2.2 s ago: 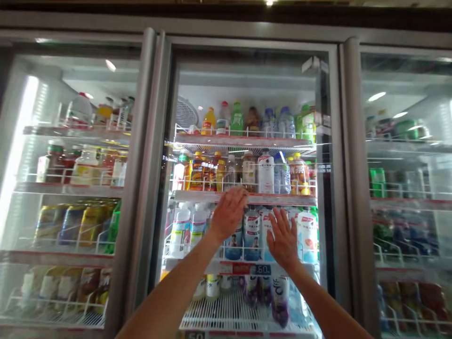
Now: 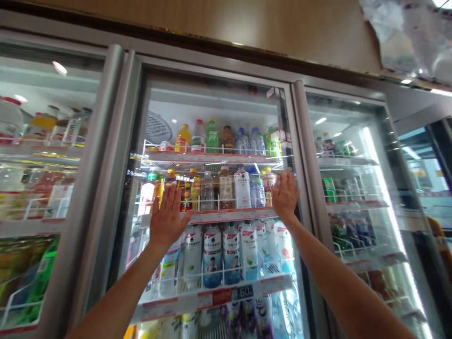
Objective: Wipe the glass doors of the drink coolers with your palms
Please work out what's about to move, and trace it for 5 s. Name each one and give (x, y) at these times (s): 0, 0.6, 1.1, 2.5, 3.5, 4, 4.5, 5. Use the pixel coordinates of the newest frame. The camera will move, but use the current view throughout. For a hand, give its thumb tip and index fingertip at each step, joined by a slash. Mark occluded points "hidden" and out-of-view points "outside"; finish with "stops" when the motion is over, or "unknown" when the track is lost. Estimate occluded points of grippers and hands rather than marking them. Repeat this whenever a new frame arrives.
small crumpled beige cloth: (284, 177) (266, 188) (261, 201) (251, 233) (233, 267) (241, 280) (233, 279) (253, 258)
left hand: (191, 209)/(180, 187) (194, 227)/(181, 208) unknown
right hand: (271, 185)/(274, 173) (253, 207)/(253, 192) (253, 218)/(253, 202) (247, 251)/(247, 233) (237, 291)/(231, 271) (245, 307)/(240, 284) (235, 304)/(227, 284) (251, 279)/(249, 259)

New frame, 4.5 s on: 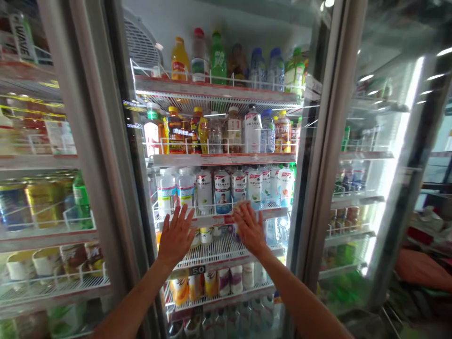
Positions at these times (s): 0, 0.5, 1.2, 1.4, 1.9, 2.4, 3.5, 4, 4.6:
small crumpled beige cloth: (242, 207) (260, 193) (247, 202) (239, 199) (255, 184) (229, 159) (179, 203) (212, 224) (254, 220)
left hand: (197, 228)/(194, 210) (195, 227)/(193, 211) (195, 227)/(193, 212) (194, 229)/(193, 212) (179, 221)/(173, 203) (165, 222)/(157, 203) (149, 240)/(147, 217) (176, 235)/(177, 215) (188, 236)/(186, 217)
right hand: (242, 222)/(237, 210) (257, 207)/(257, 193) (241, 220)/(238, 205) (240, 210)/(236, 196) (244, 200)/(243, 186) (219, 183)/(214, 168) (191, 223)/(174, 217) (221, 232)/(206, 228) (260, 227)/(249, 219)

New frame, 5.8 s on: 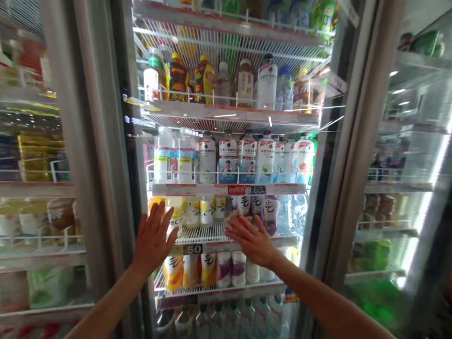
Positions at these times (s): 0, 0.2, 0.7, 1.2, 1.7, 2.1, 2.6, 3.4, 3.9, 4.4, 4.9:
small crumpled beige cloth: (232, 224) (252, 171) (172, 204) (259, 204) (315, 228) (263, 231) (270, 240) (189, 276) (165, 324) (210, 295) (242, 265)
left hand: (176, 226)/(173, 209) (168, 235)/(162, 220) (157, 275)/(145, 268) (163, 273)/(151, 267) (183, 260)/(172, 250) (182, 263)/(171, 250) (175, 278)/(162, 269) (162, 294)/(156, 284) (156, 309)/(151, 305) (175, 293)/(168, 288) (175, 294)/(167, 291)
right hand: (242, 225)/(229, 214) (241, 204)/(236, 188) (176, 225)/(162, 214) (250, 217)/(250, 201) (292, 228)/(297, 213) (258, 244)/(257, 228) (254, 250)/(255, 235) (197, 294)/(182, 289) (179, 327)/(165, 327) (218, 300)/(206, 295) (242, 283)/(233, 274)

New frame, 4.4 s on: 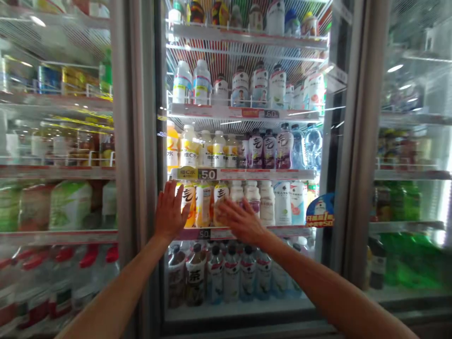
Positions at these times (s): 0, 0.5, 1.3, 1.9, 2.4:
small crumpled beige cloth: (222, 208) (255, 179) (300, 208) (268, 168) (242, 171)
left hand: (187, 204)/(182, 186) (187, 204)/(181, 186) (188, 204)/(182, 188) (186, 209)/(182, 192) (180, 222)/(179, 204)
right hand: (231, 215)/(219, 206) (256, 199)/(247, 187) (300, 214)/(297, 199) (260, 198)/(253, 182) (240, 202)/(230, 188)

